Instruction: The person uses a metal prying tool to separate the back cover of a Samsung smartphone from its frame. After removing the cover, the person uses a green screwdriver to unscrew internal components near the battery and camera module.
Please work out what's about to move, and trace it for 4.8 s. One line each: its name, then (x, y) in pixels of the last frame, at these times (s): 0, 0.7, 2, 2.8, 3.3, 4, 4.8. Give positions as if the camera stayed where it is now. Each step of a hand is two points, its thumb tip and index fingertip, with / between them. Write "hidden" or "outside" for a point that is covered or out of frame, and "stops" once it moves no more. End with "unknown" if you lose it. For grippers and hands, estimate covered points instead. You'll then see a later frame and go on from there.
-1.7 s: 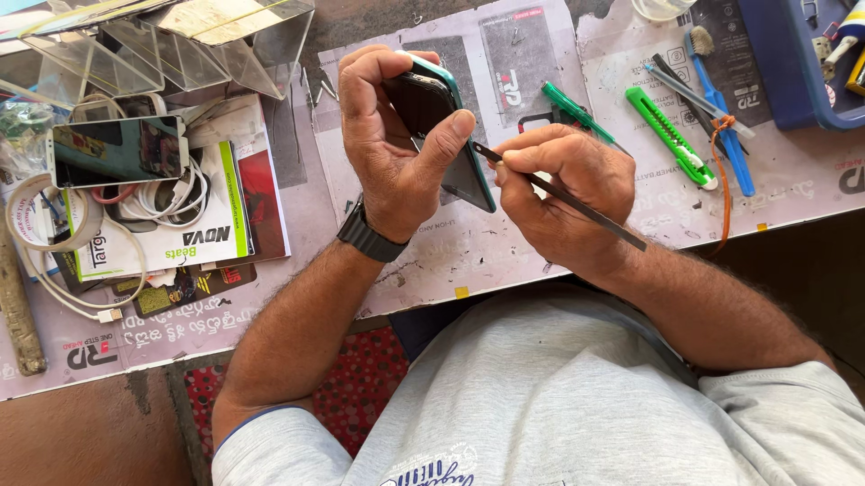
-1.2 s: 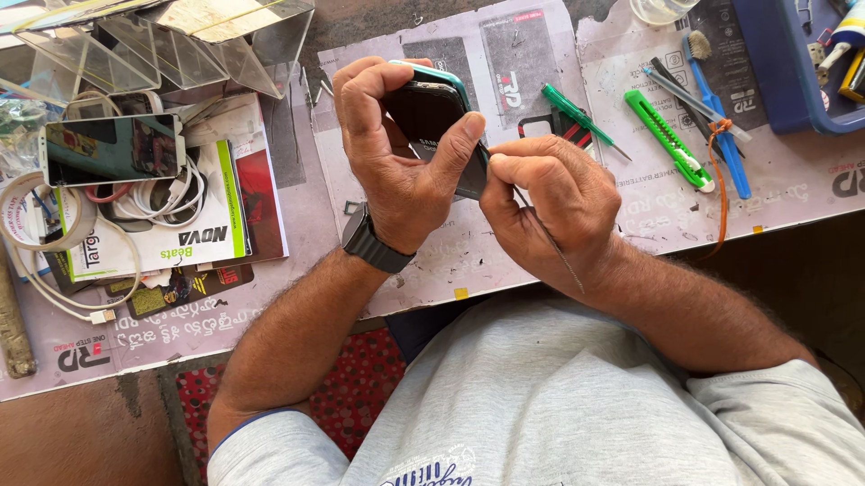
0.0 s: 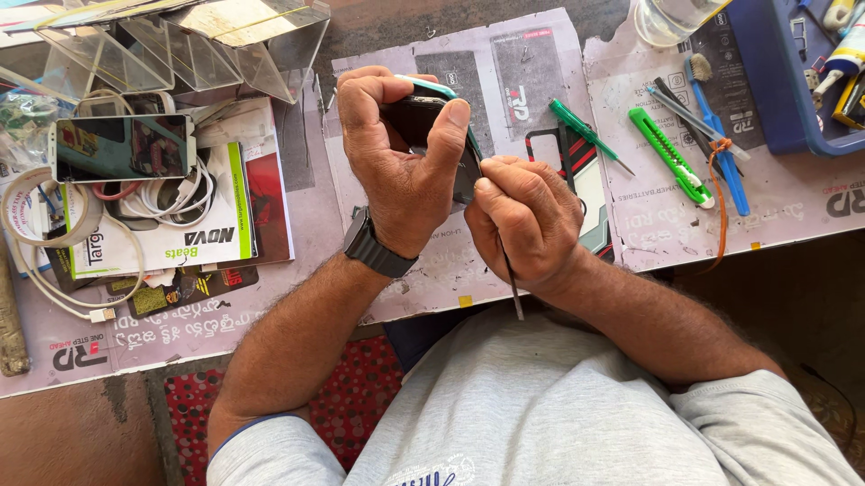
black Samsung smartphone: (435, 146) (436, 152) (449, 160) (445, 156) (446, 161) (448, 166) (445, 169)
teal phone back cover: (464, 128) (463, 133) (471, 145) (471, 141) (467, 144) (474, 155) (467, 150)
flat metal prying tool: (504, 246) (543, 215) (540, 239) (528, 258) (554, 232) (594, 238) (545, 221)
left hand: (457, 107)/(411, 102) (458, 118)/(407, 108) (460, 111)/(407, 109) (461, 108)/(404, 110) (458, 110)/(401, 111) (462, 113)/(407, 114) (471, 128)/(413, 124)
right hand: (474, 184)/(483, 186) (488, 170)/(504, 172) (505, 202)/(517, 206) (498, 204)/(500, 203) (514, 197)/(523, 200) (539, 192)/(562, 192) (488, 175)/(504, 177)

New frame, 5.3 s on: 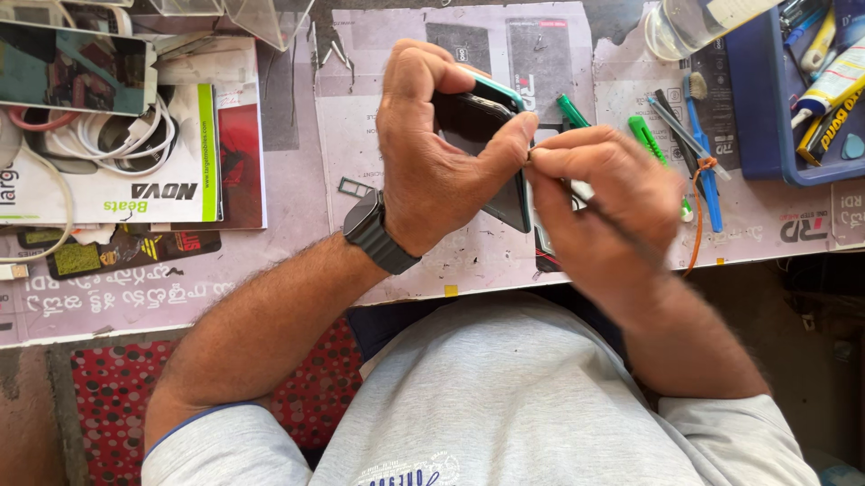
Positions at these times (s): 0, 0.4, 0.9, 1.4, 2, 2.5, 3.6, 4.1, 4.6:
flat metal prying tool: (601, 213) (612, 209) (599, 236) (592, 238) (577, 244) (584, 243) (580, 256) (580, 267) (688, 168)
left hand: (522, 118)/(458, 99) (526, 125)/(461, 99) (527, 122)/(459, 96) (525, 127)/(461, 103) (524, 115)/(457, 84) (520, 119)/(453, 88) (508, 100)/(449, 80) (498, 90)/(448, 69) (481, 73)/(432, 69)
right hand: (525, 160)/(544, 162) (529, 167)/(548, 164) (539, 179)/(554, 181) (534, 182)/(549, 185) (532, 192)/(552, 195) (535, 194)/(550, 198) (535, 206)/(547, 211) (538, 220)/(551, 225) (635, 160)/(652, 150)

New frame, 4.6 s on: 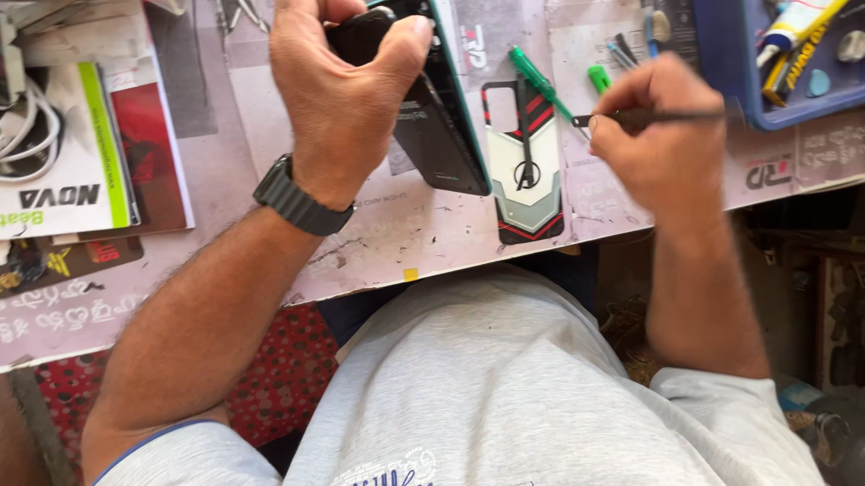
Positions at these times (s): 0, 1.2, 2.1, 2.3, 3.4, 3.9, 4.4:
black Samsung smartphone: (422, 105) (410, 116) (410, 109) (413, 103) (468, 75) (480, 85) (456, 75)
teal phone back cover: (453, 94) (449, 82) (446, 81) (453, 80) (407, 115) (315, 132) (285, 128)
flat metal prying tool: (649, 117) (524, 67) stops
left hand: (416, 23)/(360, 21) (385, 19)/(352, 16) (401, 21)/(364, 11) (411, 15)/(371, 16) (362, 22)/(362, 2) (306, 18)/(313, 14) (439, 67)/(392, 13)
right hand: (595, 114)/(612, 101) (484, 116)/(476, 117) (432, 178)/(451, 127) (447, 155)/(457, 135) (524, 94)/(493, 71) (537, 98)/(513, 101) (499, 116)/(498, 107)

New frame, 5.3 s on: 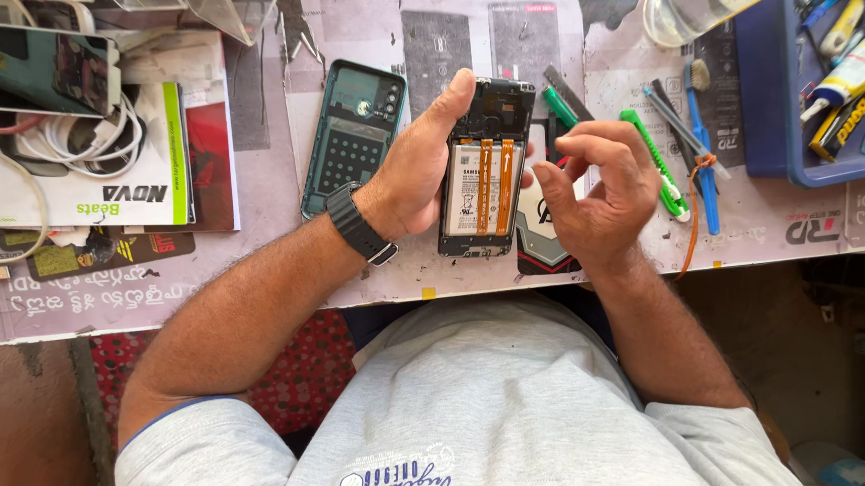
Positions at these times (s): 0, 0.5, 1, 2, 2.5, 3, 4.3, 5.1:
black Samsung smartphone: (485, 169) (483, 166) (487, 171) (458, 119) (454, 149) (458, 189) (473, 177) (473, 177)
left hand: (454, 79)/(517, 117) (464, 92)/(490, 110) (485, 109)/(484, 139) (453, 99)/(453, 104) (444, 122)/(441, 114) (451, 154)/(425, 150) (491, 262)/(497, 144) (483, 218)/(508, 122)
right hand: (535, 163)/(565, 141) (527, 156)/(555, 143) (543, 140)/(565, 144) (576, 110)/(582, 132) (673, 120)/(683, 109) (550, 182)/(561, 154) (668, 173)/(678, 164) (780, 154)/(805, 128)

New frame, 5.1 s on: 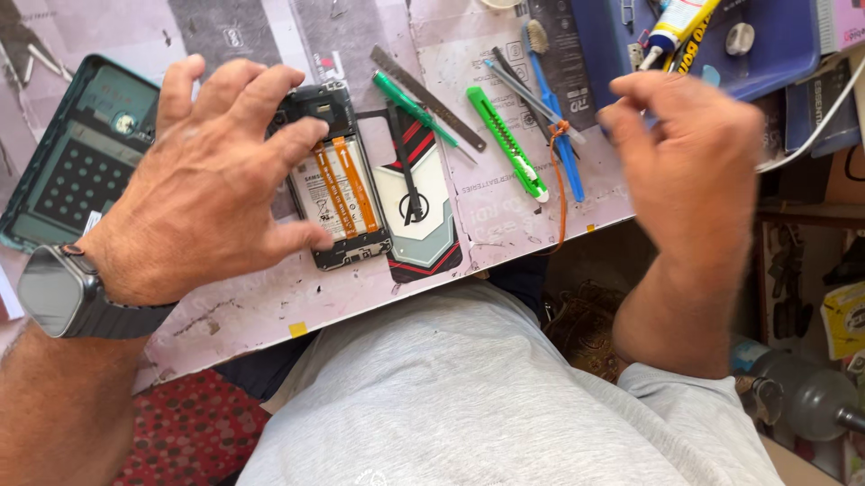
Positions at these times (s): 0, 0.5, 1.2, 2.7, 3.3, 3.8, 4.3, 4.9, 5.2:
teal phone back cover: (78, 159) (78, 159) (78, 159) (99, 112) (51, 127) outside (90, 214) (54, 170) (137, 163)
left hand: (324, 242)/(317, 129) (322, 246)/(332, 123) (340, 246)/(347, 120) (46, 165)/outside (70, 210)/outside outside (143, 276)/outside (136, 230)/(4, 223) (209, 216)/(64, 174)
right hand: (605, 115)/(621, 86) (553, 141)/(565, 115) (443, 163)/(453, 153) (446, 125)/(449, 97) (370, 158)/(370, 126) (137, 220)/(128, 211) (158, 204)/(157, 189) (266, 92)/(266, 71) (423, 178)/(420, 160)

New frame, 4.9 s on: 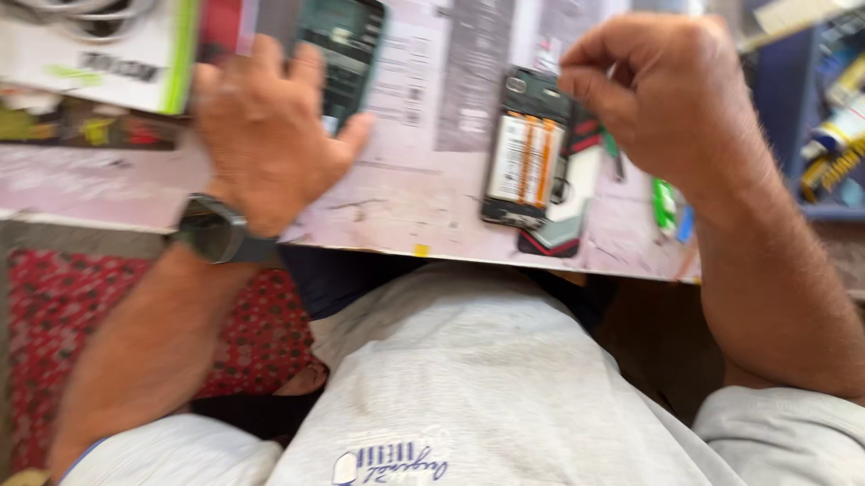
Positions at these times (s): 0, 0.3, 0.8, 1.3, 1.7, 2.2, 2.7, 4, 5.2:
teal phone back cover: (338, 54) (400, 80) (411, 73) (433, 75) stops
green screwdriver: (611, 146) (611, 146) (611, 146) (678, 143) (750, 125) (671, 147) (690, 149) stops
blue toothbrush: (685, 223) (685, 223) (685, 223) (685, 223) (685, 223) (685, 223) (685, 223) (786, 199) (727, 198)
left hand: (371, 125)/(305, 71) (427, 144)/(371, 61) (483, 185)/(469, 94) (582, 187)/(595, 118) (593, 161)/(598, 109) (605, 129)/(613, 79) (604, 111)/(618, 72) (580, 47)/(554, 13) (596, 88)/(571, 72)
right hand: (561, 79)/(567, 66) (606, 199)/(608, 185) (702, 180)/(715, 157) (679, 174)/(684, 137) (731, 157)/(736, 143) (653, 171)/(692, 155) (742, 197)/(759, 184) (834, 262)/(863, 258) outside

